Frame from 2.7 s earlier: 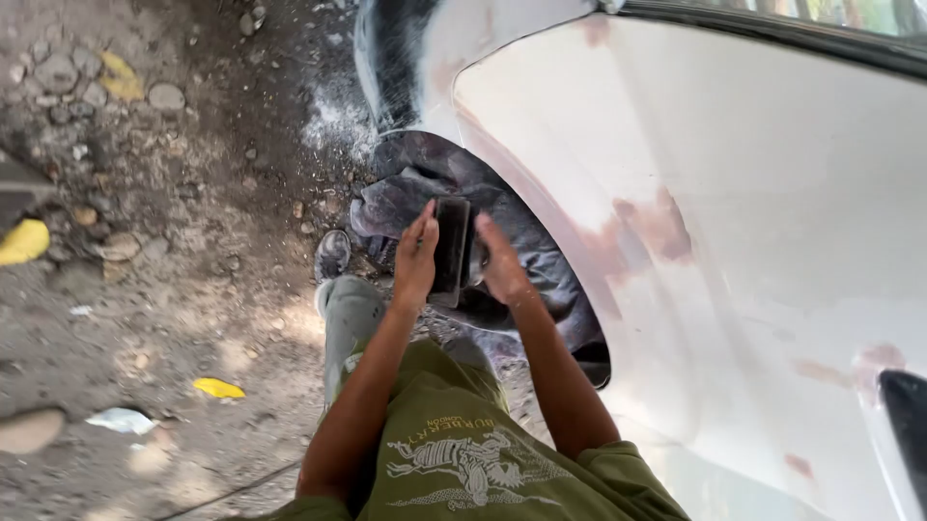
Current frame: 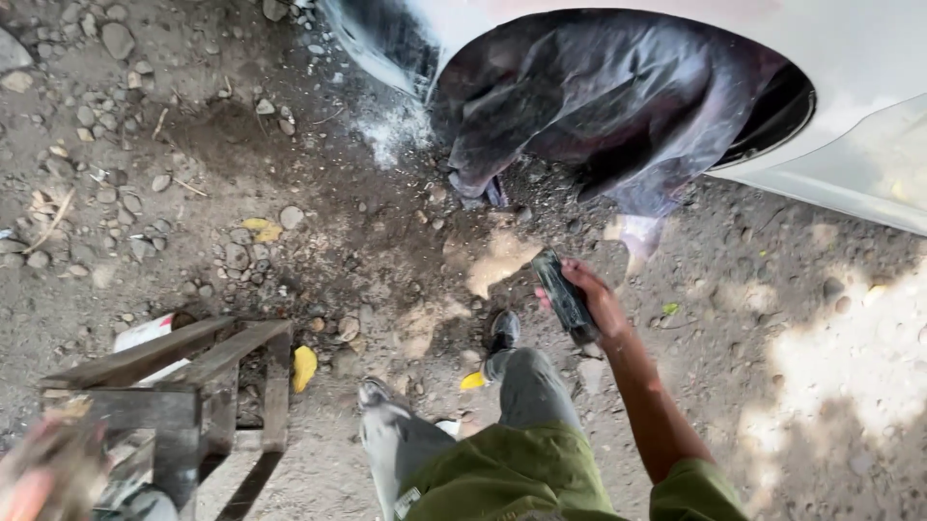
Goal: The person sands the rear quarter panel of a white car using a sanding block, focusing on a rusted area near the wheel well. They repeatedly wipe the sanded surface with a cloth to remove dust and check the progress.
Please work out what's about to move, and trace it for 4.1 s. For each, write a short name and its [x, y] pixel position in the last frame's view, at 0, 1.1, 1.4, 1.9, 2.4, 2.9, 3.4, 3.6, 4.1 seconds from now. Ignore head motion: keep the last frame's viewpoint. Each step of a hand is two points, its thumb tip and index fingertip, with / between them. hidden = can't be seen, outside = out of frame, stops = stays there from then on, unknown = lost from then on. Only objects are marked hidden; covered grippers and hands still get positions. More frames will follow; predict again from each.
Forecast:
black sanding block with sandpaper: [565, 297] outside outside outside outside outside outside outside outside
small beige cloth: [70, 460] [507, 156] [520, 168] [501, 153] outside outside [466, 174] [461, 186] [441, 114]
left hand: [46, 421]/[21, 393] [518, 142]/[510, 140] [521, 149]/[514, 157] [500, 132]/[492, 134] outside outside [480, 161]/[471, 159] [474, 175]/[467, 172] [455, 103]/[442, 95]
right hand: [569, 268]/[554, 262] outside outside outside outside outside outside outside outside

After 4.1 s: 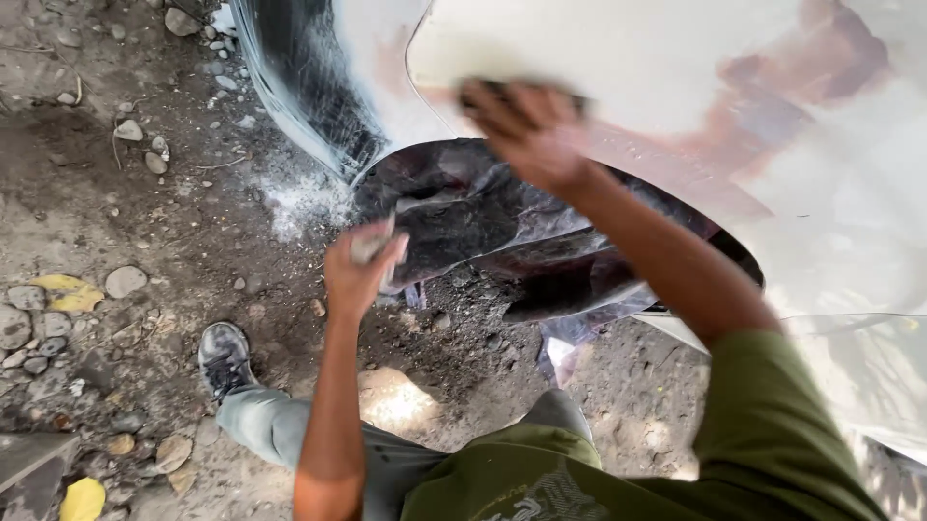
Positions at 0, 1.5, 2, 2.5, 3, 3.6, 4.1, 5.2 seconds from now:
black sanding block with sandpaper: [521, 98] [477, 106] [478, 112] [570, 140] [603, 134] [630, 131] [580, 117] [525, 109]
small beige cloth: [380, 252] hidden hidden hidden hidden outside [390, 271] [395, 345]
left hand: [401, 244]/[385, 227] [648, 42]/[617, 58] [658, 54]/[629, 58] [670, 54]/[630, 39] [657, 33]/[623, 37] [552, 14]/outside [415, 261]/[394, 254] [417, 337]/[410, 337]
right hand: [490, 133]/[475, 114] [476, 148]/[473, 96] [489, 151]/[489, 119] [544, 148]/[541, 130] [598, 147]/[584, 128] [510, 137]/[511, 111] [555, 134]/[550, 112] [512, 136]/[493, 110]

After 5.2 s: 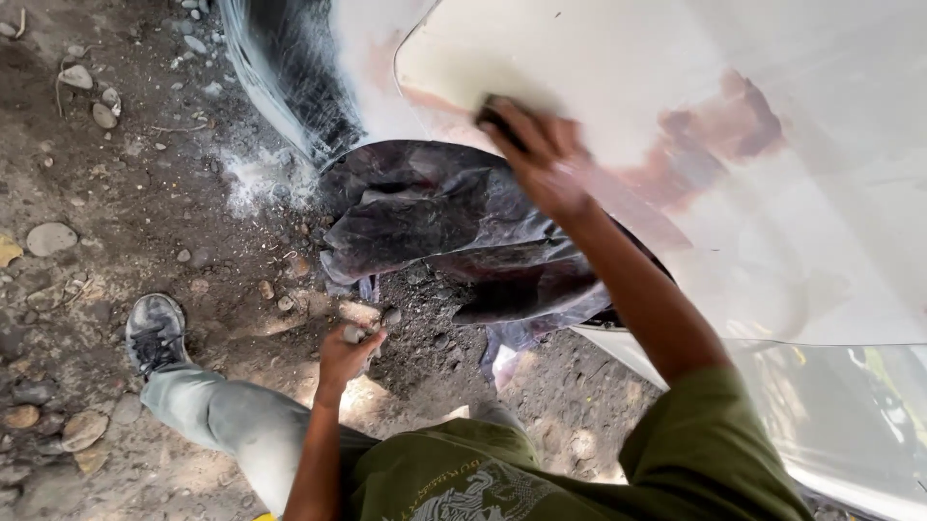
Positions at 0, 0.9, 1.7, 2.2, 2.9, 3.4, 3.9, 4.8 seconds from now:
black sanding block with sandpaper: [519, 127] [459, 109] [428, 107] [451, 68] [440, 239] [448, 249] [461, 83] [452, 110]
small beige cloth: [358, 337] [334, 347] [318, 326] [300, 338] [400, 254] [409, 244] [373, 280] [318, 332]
left hand: [381, 331]/[374, 330] [358, 341]/[356, 349] [338, 319]/[327, 317] [322, 331]/[314, 335] [433, 256]/[388, 198] [448, 238]/[415, 193] [393, 272]/[369, 254] [335, 315]/[323, 317]
right hand: [502, 149]/[490, 124] [460, 131]/[423, 116] [430, 114]/[398, 101] [434, 99]/[397, 82] [436, 222]/[428, 173] [468, 204]/[440, 188] [432, 95]/[404, 84] [424, 124]/[394, 100]

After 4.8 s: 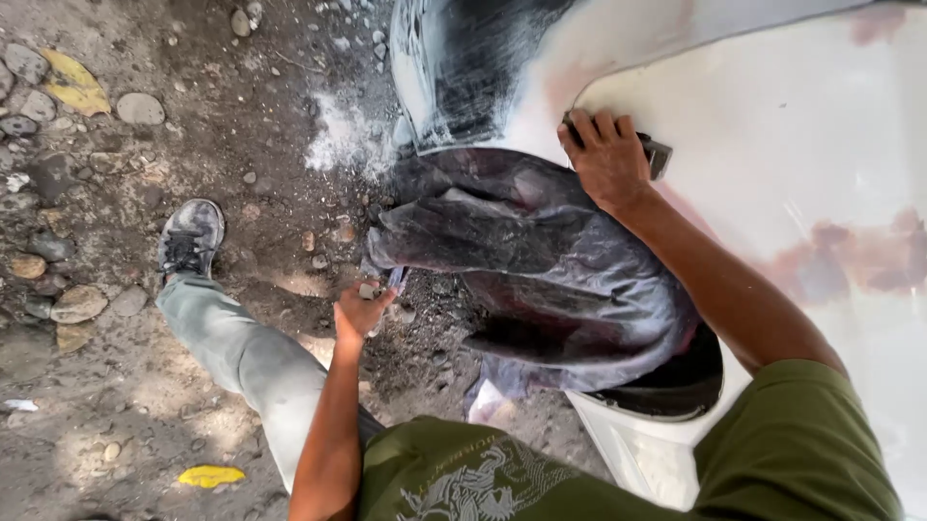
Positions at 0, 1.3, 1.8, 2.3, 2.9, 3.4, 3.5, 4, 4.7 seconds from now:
black sanding block with sandpaper: [617, 143] [617, 133] [620, 133] [614, 138] [630, 189] [628, 316] [637, 317] [702, 282] [623, 144]
small beige cloth: [369, 295] [369, 298] [362, 295] [365, 300] [383, 275] [578, 132] [567, 149] [581, 181] [523, 224]
left hand: [394, 285]/[378, 283] [392, 287]/[377, 288] [383, 281]/[369, 282] [388, 292]/[351, 280] [406, 262]/[396, 257] [588, 149]/[585, 114] [576, 172]/[573, 133] [577, 189]/[570, 108] [536, 234]/[517, 205]
right hand: [583, 145]/[569, 114] [584, 149]/[564, 124] [584, 142]/[564, 117] [581, 138]/[564, 112] [598, 195]/[579, 167] [605, 331]/[610, 303] [609, 325]/[614, 296] [667, 285]/[686, 262] [618, 149]/[600, 125]

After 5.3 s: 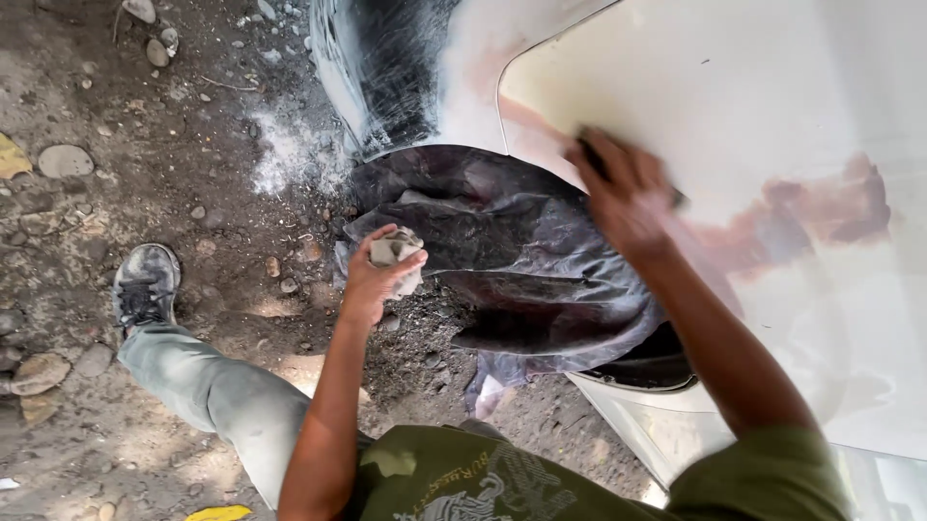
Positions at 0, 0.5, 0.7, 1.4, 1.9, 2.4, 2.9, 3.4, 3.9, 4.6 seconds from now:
black sanding block with sandpaper: [626, 171] [696, 189] [589, 151] [687, 199] [623, 152] [555, 131] [530, 275] [537, 309] [557, 331] [543, 313]
small beige cloth: [400, 260] [614, 210] [721, 185] [739, 183] [423, 230] [429, 285] [491, 296] [506, 348] [470, 366] [483, 344]
left hand: [423, 255]/[401, 230] [693, 144]/[692, 130] [729, 147]/[707, 139] [754, 169]/[729, 133] [453, 231]/[428, 230] [450, 279]/[432, 290] [525, 302]/[493, 243] [542, 342]/[528, 299] [493, 330]/[486, 335] [495, 300]/[490, 302]
right hand: [599, 170]/[569, 150] [636, 196]/[641, 168] [593, 178]/[599, 160] [614, 196]/[615, 168] [598, 155]/[568, 131] [530, 138]/[508, 112] [552, 245]/[509, 245] [562, 270]/[522, 281] [560, 362]/[567, 313] [539, 349]/[533, 305]

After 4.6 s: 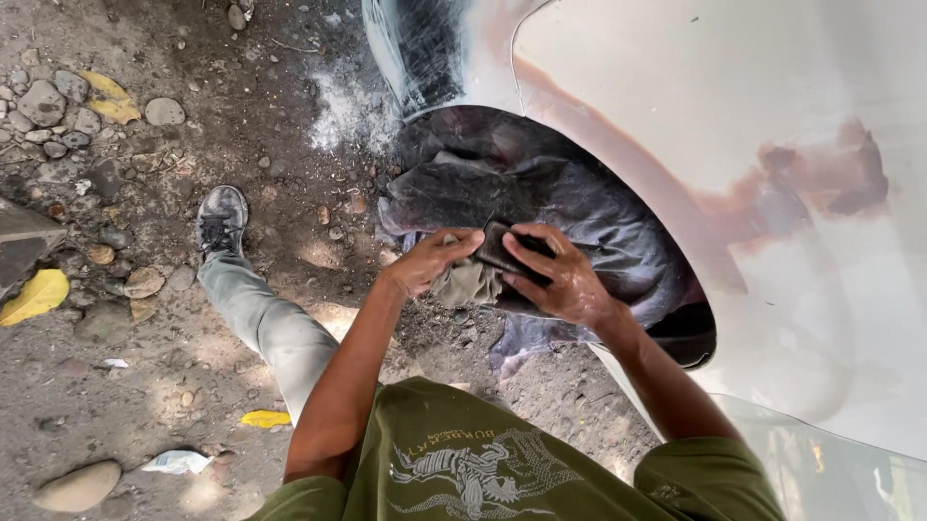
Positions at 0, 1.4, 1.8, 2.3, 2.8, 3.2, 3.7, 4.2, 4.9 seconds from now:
black sanding block with sandpaper: [519, 255] [623, 134] [627, 137] [565, 94] [538, 85] [538, 77] [564, 90] [600, 119] [658, 171]
small beige cloth: [466, 281] [400, 275] [406, 266] [406, 262] [400, 264] [395, 263] [407, 265] [407, 262] [400, 268]
left hand: [478, 240]/[480, 245] [398, 245]/[405, 247] [403, 235]/[414, 240] [400, 236]/[411, 239] [395, 236]/[405, 239] [387, 237]/[399, 239] [402, 235]/[411, 239] [403, 236]/[412, 240] [396, 240]/[404, 243]
right hand: [505, 283]/[501, 242] [613, 149]/[583, 117] [607, 145]/[590, 116] [555, 112]/[527, 79] [529, 100]/[504, 75] [522, 92]/[504, 67] [565, 113]/[527, 80] [593, 139]/[561, 105] [645, 184]/[621, 152]

